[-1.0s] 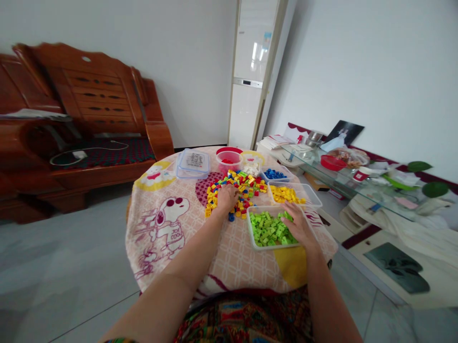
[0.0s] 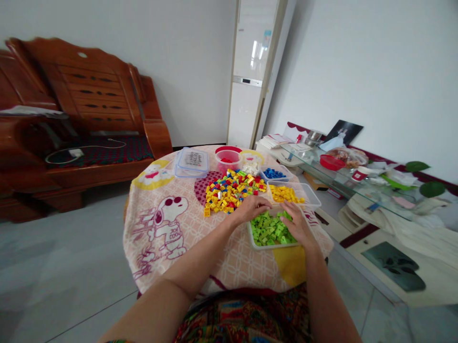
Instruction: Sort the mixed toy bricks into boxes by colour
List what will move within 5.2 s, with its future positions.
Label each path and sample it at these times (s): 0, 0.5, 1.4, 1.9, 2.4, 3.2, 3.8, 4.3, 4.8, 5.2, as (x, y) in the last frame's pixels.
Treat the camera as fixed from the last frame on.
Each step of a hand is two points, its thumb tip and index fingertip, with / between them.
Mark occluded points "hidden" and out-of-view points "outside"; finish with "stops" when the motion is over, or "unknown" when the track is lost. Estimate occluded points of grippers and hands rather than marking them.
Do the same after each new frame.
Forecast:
left hand: (268, 208)/(272, 210) (236, 194)/(239, 195) (247, 193)/(249, 194) (264, 204)/(266, 203) (254, 199)/(255, 199) (269, 209)/(271, 210) (241, 185)/(242, 181) (230, 183)/(228, 181) (233, 192)/(237, 189) (225, 184)/(231, 181)

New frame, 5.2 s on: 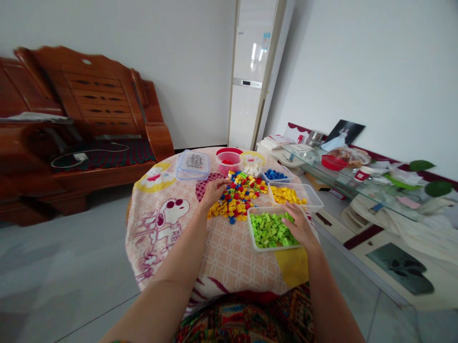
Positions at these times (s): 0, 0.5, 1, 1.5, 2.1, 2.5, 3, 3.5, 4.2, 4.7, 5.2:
left hand: (226, 186)/(232, 183) (225, 193)/(229, 192) (225, 186)/(228, 189) (265, 206)/(268, 208) (225, 188)/(226, 190) (226, 186)/(224, 188) (227, 191)/(225, 189) (227, 191)/(227, 189) (259, 207)/(260, 207) (232, 190)/(234, 190) (215, 191)/(217, 192)

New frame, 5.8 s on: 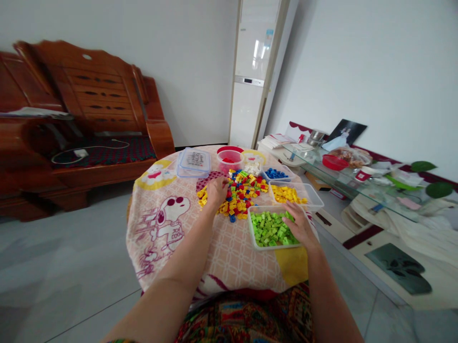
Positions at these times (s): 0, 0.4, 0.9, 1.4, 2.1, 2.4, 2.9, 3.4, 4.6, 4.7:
small green brick: (229, 184) (270, 206) hidden hidden hidden hidden hidden hidden hidden hidden
small green brick: hidden hidden hidden hidden (228, 184) (258, 194) hidden hidden hidden hidden
left hand: (227, 186)/(229, 183) (266, 205)/(269, 206) (235, 194)/(237, 194) (219, 189)/(226, 186) (226, 187)/(231, 185) (253, 196)/(259, 196) (245, 194)/(251, 191) (232, 192)/(236, 187) stops

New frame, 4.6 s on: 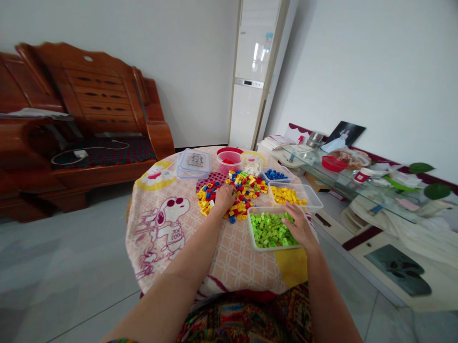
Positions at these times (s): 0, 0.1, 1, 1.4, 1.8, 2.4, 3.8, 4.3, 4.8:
left hand: (234, 194)/(235, 193) (235, 192)/(237, 190) (272, 213)/(276, 212) (264, 192)/(264, 185) (263, 182)/(261, 184) (265, 182)/(262, 178) (259, 183)/(261, 181) (262, 185)/(263, 185) (265, 198)/(265, 194)

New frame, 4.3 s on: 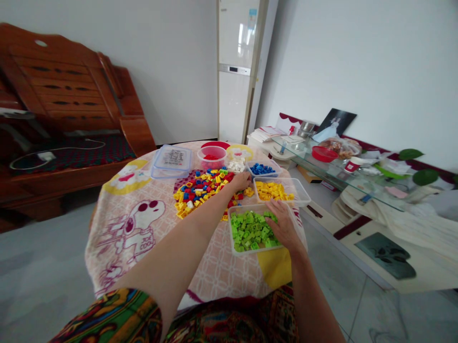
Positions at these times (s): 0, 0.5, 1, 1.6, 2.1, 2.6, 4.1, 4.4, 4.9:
pile of mixed toy bricks: (211, 191) (210, 192) (207, 194) (202, 193) stops
small green brick: hidden hidden hidden hidden hidden hidden (219, 183) (249, 206) hidden
left hand: (248, 181)/(250, 181) (251, 195)/(251, 190) (235, 190)/(237, 191) (230, 213)/(242, 207) (231, 222)/(245, 209) (223, 203)/(231, 205) (221, 188)/(225, 185) (247, 206)/(252, 207) (241, 194)/(245, 196)

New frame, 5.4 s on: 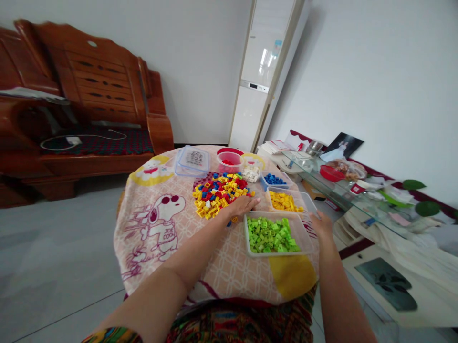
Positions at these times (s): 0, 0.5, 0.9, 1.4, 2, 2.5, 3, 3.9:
clear box of green bricks: (276, 233) (276, 233) (276, 234) (291, 231) (295, 231) (299, 233) stops
clear box of yellow bricks: (290, 202) (277, 199) (277, 200) (278, 199) (277, 199) (276, 198) (272, 200) (272, 204)
left hand: (262, 201)/(255, 214) (254, 207)/(248, 212) (253, 218)/(254, 216) (264, 218)/(260, 211) (255, 202)/(253, 198) (236, 186)/(239, 184) (233, 191)/(236, 190) (248, 200)/(249, 199)
right hand: (309, 209)/(311, 210) (300, 210)/(296, 208) (300, 226)/(297, 218) (320, 229)/(314, 221) (324, 228)/(319, 221) (254, 202)/(248, 199) (275, 181)/(272, 179) (274, 188)/(271, 186)

